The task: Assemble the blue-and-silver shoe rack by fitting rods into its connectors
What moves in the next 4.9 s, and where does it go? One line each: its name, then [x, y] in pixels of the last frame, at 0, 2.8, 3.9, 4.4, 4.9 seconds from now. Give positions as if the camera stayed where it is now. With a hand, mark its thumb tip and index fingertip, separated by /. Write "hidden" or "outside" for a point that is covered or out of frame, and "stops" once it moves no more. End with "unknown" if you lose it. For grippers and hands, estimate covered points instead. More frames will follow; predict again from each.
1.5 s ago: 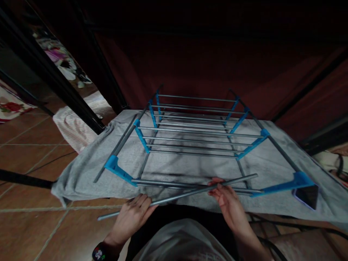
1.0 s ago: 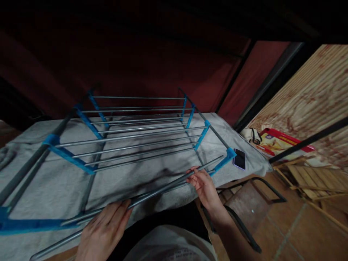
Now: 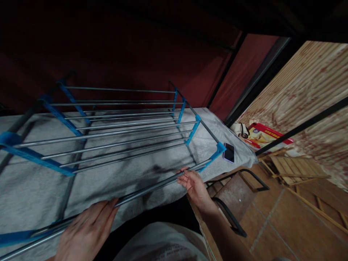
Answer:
silver metal rod: [150, 189] [142, 192] [144, 192] [145, 190] [143, 186]
blue-and-silver shoe rack: [136, 138] [136, 138] [131, 143] stops
left hand: [108, 221]/[118, 206] [116, 209]/[123, 200] outside outside outside
right hand: [185, 172]/[183, 171] [185, 191]/[183, 178] [153, 191]/[136, 191] [155, 189]/[137, 189] [154, 187]/[136, 185]

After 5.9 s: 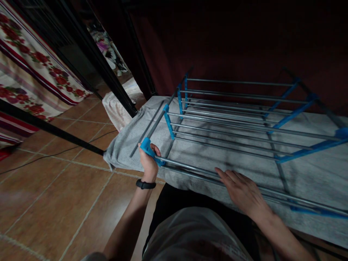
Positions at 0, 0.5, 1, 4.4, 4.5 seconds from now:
silver metal rod: [223, 178] [225, 178] [224, 177] [221, 161] [221, 161]
left hand: [140, 144]/[158, 154] [141, 143]/[158, 151] [156, 157]/[162, 159] unknown
right hand: [226, 181]/[216, 170] [226, 182]/[216, 169] [215, 185]/[205, 176] [300, 212]/[303, 201] [299, 210]/[301, 200]

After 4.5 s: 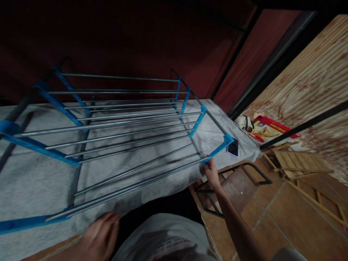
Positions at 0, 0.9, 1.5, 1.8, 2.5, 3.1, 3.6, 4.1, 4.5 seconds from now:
silver metal rod: [142, 165] [142, 165] [142, 165] [142, 165] [142, 165] [142, 165] [142, 165] [142, 165] [154, 158]
blue-and-silver shoe rack: [139, 130] [141, 130] [141, 130] [139, 133] [146, 134] [136, 133] [137, 133] [141, 134] [141, 134]
left hand: [120, 223]/[125, 211] [152, 185]/[156, 181] [151, 186]/[157, 180] [136, 206]/[140, 200] [65, 222]/[63, 216] [67, 224]/[63, 219] [147, 173]/[151, 167] [159, 162]/[162, 159] [159, 159]/[166, 157]

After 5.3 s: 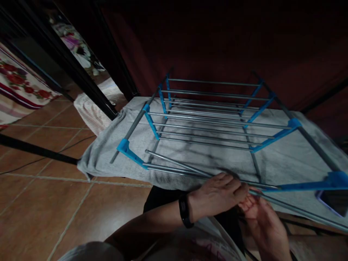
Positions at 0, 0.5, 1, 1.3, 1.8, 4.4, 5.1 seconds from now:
silver metal rod: [226, 182] [219, 186] [218, 185] [218, 183] [218, 185] [217, 188] [216, 180]
left hand: [241, 197]/[244, 189] [235, 200]/[239, 192] [231, 197]/[235, 191] [230, 196]/[234, 190] [231, 198]/[235, 191] [228, 201]/[237, 193] [214, 186]/[232, 184]
right hand: [255, 198]/[248, 191] [251, 197]/[245, 194] [247, 195]/[241, 190] [245, 194]/[240, 189] [248, 196]/[241, 190] unknown

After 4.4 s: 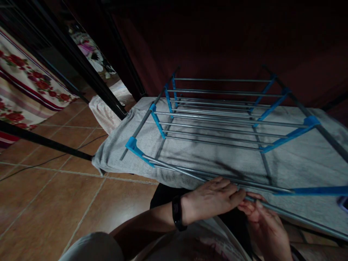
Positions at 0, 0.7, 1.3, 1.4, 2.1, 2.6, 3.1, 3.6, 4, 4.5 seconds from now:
silver metal rod: [223, 188] [220, 180] [217, 170] [218, 170] [217, 170] [214, 169] [211, 168] [208, 168] [214, 170] [215, 171]
left hand: [234, 202]/[244, 193] [220, 185]/[239, 184] [214, 174]/[236, 172] [214, 174]/[235, 172] [213, 173]/[234, 171] [222, 176]/[241, 172] [238, 179]/[256, 174] [233, 177]/[253, 174] [228, 174]/[253, 172] [228, 175]/[254, 173]

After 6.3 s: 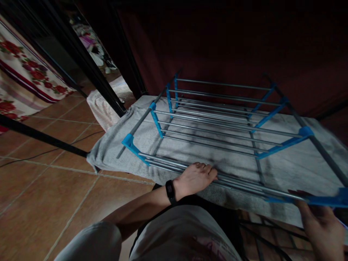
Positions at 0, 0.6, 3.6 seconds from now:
right hand: [296, 200]/[298, 197] [298, 195]/[295, 189] [328, 198]/[330, 188]

